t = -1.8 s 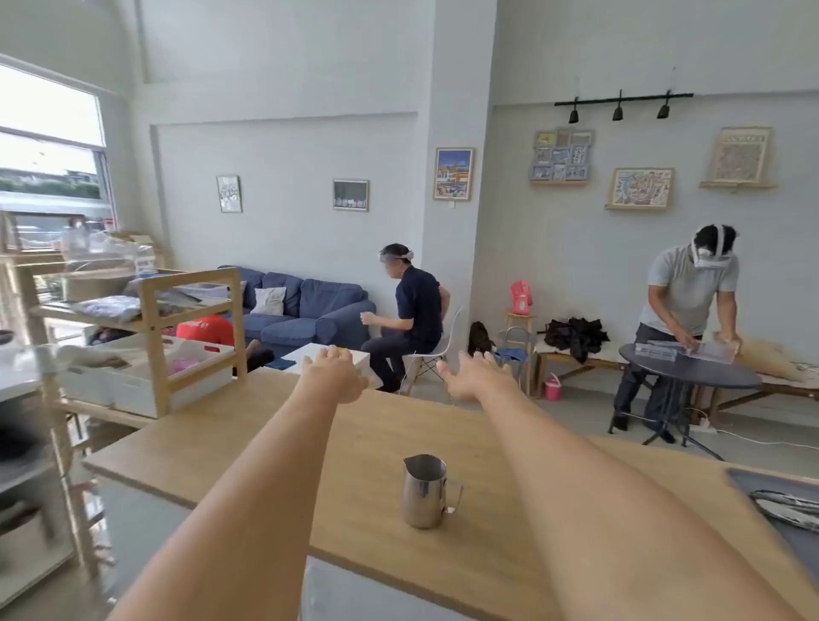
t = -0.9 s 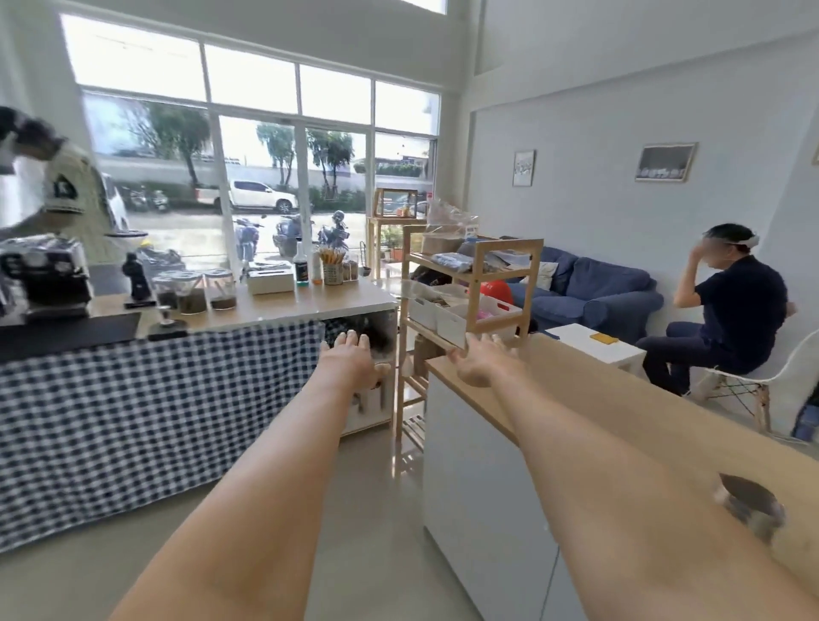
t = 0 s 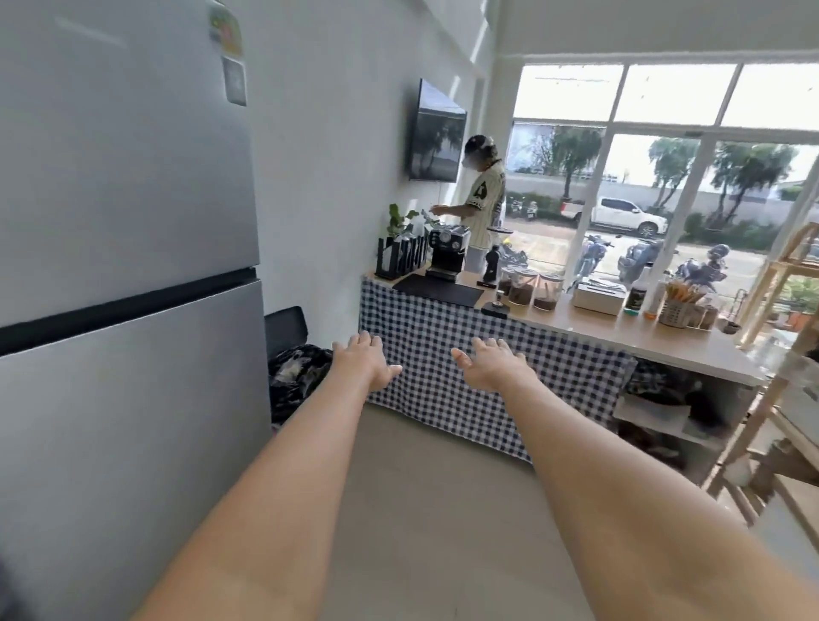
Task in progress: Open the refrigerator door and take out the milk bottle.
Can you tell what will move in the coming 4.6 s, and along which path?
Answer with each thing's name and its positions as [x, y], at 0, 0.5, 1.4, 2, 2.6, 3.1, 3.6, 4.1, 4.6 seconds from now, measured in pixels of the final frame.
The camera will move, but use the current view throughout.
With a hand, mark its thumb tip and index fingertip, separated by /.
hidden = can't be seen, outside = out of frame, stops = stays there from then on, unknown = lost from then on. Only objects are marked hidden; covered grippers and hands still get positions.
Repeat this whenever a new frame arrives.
silver refrigerator main door: [141, 448] [141, 448] [56, 442] [53, 441] [79, 455] [122, 479] [214, 479] [292, 421] [305, 386]
left hand: [399, 364]/[372, 333] [176, 393]/[138, 363] outside outside [12, 456]/outside [105, 470]/[78, 462] [262, 391]/[258, 355] [355, 338]/[351, 325] [358, 309]/[356, 292]
right hand: [455, 351]/[479, 336] [265, 358]/[289, 342] [8, 376]/[19, 344] [18, 363]/[22, 348] [48, 375]/[49, 361] [149, 395]/[144, 374] [283, 456]/[294, 400] [344, 445]/[357, 404] [411, 403]/[423, 373]

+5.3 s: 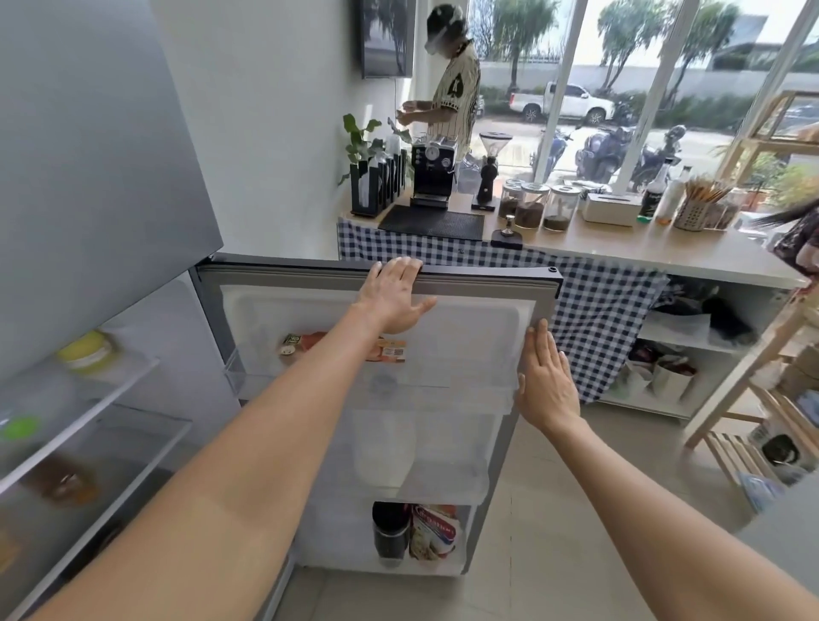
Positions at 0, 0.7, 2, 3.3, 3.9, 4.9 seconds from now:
silver refrigerator main door: [390, 416] [381, 407] [382, 397] [387, 398] [391, 435] outside
white plastic milk bottle: [385, 442] [385, 442] [355, 449] [362, 500] [465, 574] outside
blue bottle cap: [384, 384] [384, 384] [331, 412] [356, 423] [470, 488] outside
left hand: [433, 295]/[416, 257] [379, 287]/[357, 253] [379, 289]/[360, 253] [386, 293]/[358, 254] [422, 291]/[384, 266] [529, 526]/[492, 410]
right hand: [525, 378]/[539, 329] [439, 455]/[452, 439] [351, 426]/[354, 436] [377, 432]/[370, 449] [488, 505]/[488, 528] outside

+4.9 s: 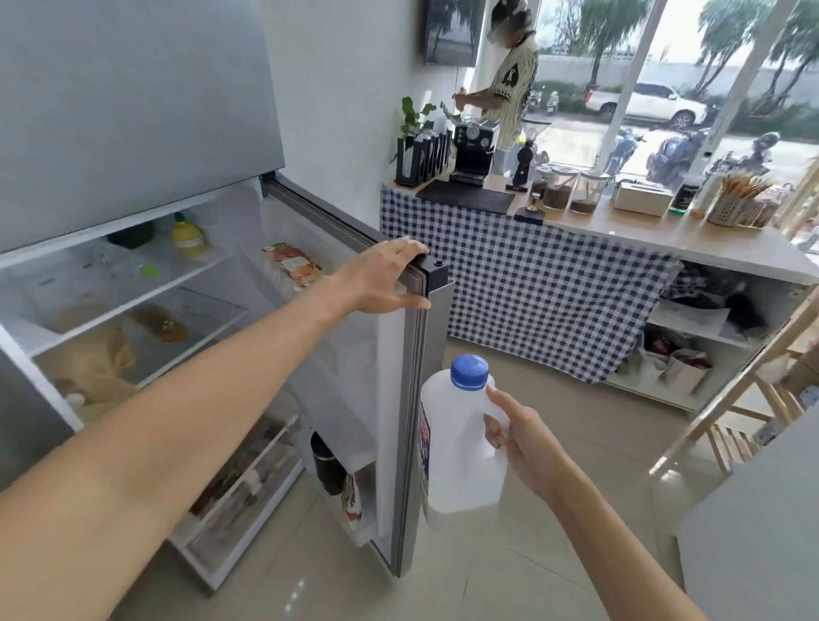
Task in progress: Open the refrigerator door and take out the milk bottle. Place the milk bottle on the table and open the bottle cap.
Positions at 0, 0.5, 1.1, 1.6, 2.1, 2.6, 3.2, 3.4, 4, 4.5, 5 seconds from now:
silver refrigerator main door: [365, 371] [296, 417] [194, 404] [157, 395] [142, 391] [142, 369] [142, 369] [142, 369] [142, 369] hidden hidden
white plastic milk bottle: [462, 442] [402, 450] [294, 442] [249, 431] [225, 427] [196, 396] [311, 397] [393, 412] [779, 592] outside hidden
blue bottle cap: [470, 371] [405, 370] [293, 361] [247, 352] [223, 348] [205, 310] [316, 313] [410, 330] outside outside hidden
left hand: [429, 303]/[423, 246] [286, 342]/[323, 301] [38, 337]/[119, 305] [22, 373]/[42, 291] outside/[8, 290] [128, 380]/[132, 364] [293, 424]/[299, 441] [365, 429]/[370, 450] [672, 555]/[684, 600] outside outside
right hand: [482, 390]/[469, 411] [420, 389]/[407, 410] [308, 378]/[297, 398] [262, 368]/[253, 391] [238, 365]/[229, 389] [219, 330]/[205, 350] [326, 335]/[312, 357] [420, 354]/[405, 378] outside outside unknown

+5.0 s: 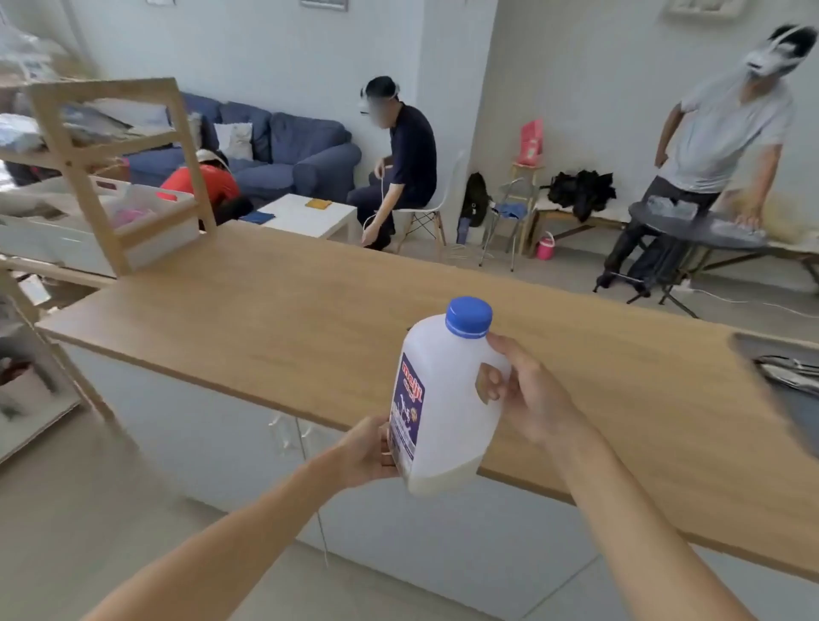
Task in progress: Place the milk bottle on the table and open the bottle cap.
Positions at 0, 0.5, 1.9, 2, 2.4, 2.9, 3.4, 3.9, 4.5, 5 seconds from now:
white plastic milk bottle: [447, 403] [520, 383] [527, 372] [527, 370] [526, 371] [527, 368] [528, 369] [526, 364] [522, 365] [519, 363]
blue bottle cap: [468, 315] [549, 313] [552, 305] [552, 304] [552, 304] [553, 301] [556, 307] [494, 305] [393, 372] [383, 380]
left hand: [401, 424]/[418, 440] [454, 390]/[478, 409] [562, 317]/[557, 294] [564, 316]/[558, 297] [572, 326]/[542, 295] [553, 319]/[566, 280] [530, 307]/[573, 295] [500, 314]/[495, 296] [395, 380]/[404, 361] [394, 378]/[388, 361]
right hand: [482, 338]/[494, 367] [559, 336]/[567, 356] [567, 331]/[564, 356] [568, 329]/[566, 358] [571, 328]/[556, 350] [567, 330]/[565, 361] [567, 331]/[566, 361] [568, 332]/[570, 366] [571, 333]/[568, 359] [567, 328]/[567, 358]

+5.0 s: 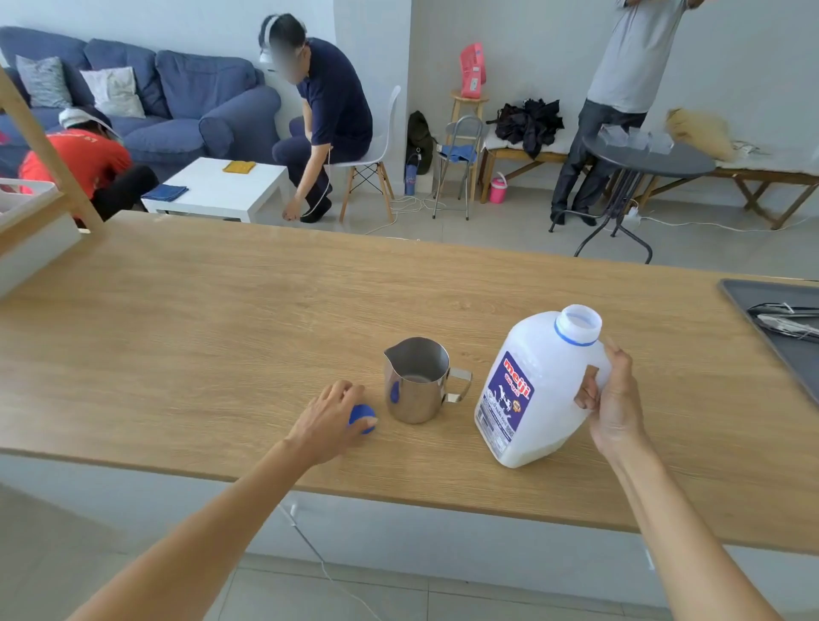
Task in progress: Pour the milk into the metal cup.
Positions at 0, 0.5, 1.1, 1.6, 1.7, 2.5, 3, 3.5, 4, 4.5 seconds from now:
white plastic milk bottle: [539, 391] [538, 388] [551, 370] [554, 357] [555, 353] [556, 346] [558, 344] [560, 344] stops
left hand: [375, 415]/[364, 389] [344, 403]/[331, 371] stops
right hand: [599, 342]/[599, 379] [577, 317]/[582, 353] [494, 312]/[548, 329] [472, 325]/[526, 332] [472, 323]/[524, 329] [468, 321]/[518, 321] [467, 320]/[518, 324] [470, 319]/[521, 319] stops

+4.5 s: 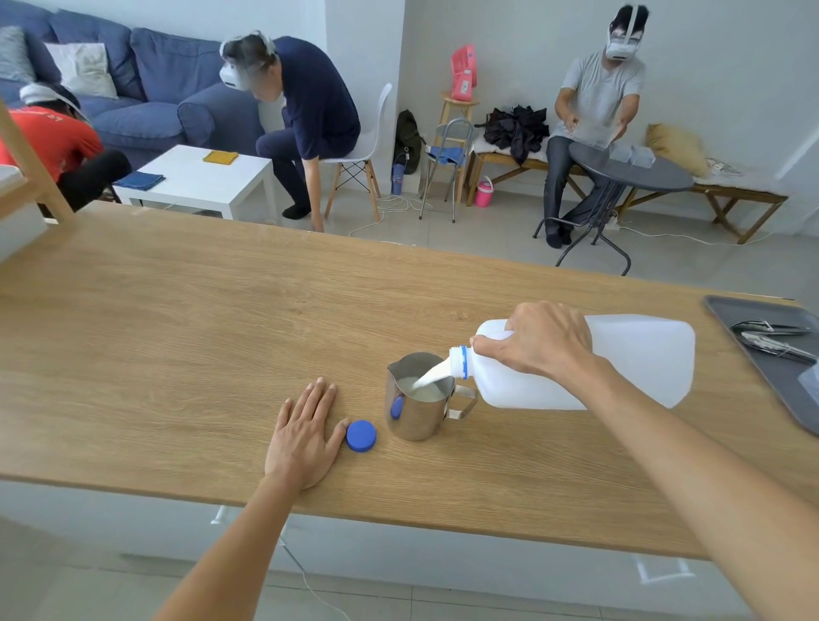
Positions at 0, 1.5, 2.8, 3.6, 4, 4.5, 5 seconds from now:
white plastic milk bottle: [577, 361] [580, 355] [582, 349] [578, 342] [577, 339] [547, 368] [530, 384]
right hand: [477, 335]/[532, 338] [479, 332]/[531, 334] [479, 334]/[529, 330] [473, 332]/[522, 329] [472, 331]/[522, 328] [475, 315]/[535, 328] [548, 308]/[555, 346]

